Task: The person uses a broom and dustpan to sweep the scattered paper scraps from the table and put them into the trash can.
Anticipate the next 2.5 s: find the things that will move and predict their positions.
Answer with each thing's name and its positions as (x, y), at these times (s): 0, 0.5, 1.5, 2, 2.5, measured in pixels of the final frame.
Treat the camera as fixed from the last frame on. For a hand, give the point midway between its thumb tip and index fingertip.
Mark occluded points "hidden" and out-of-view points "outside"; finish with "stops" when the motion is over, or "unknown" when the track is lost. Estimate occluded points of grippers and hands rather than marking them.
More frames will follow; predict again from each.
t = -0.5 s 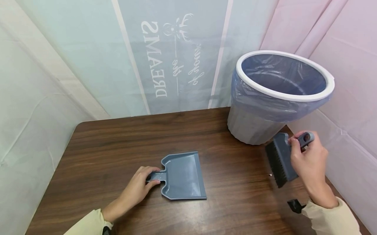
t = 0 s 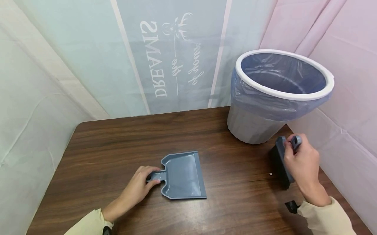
blue-gray plastic dustpan: (181, 176) (181, 176) (182, 175) (181, 175) (175, 172)
blue-gray hand broom with black bristles: (283, 159) (280, 158) (230, 157) (193, 166) (190, 175)
right hand: (294, 141) (291, 142) (234, 144) (192, 161) (175, 197)

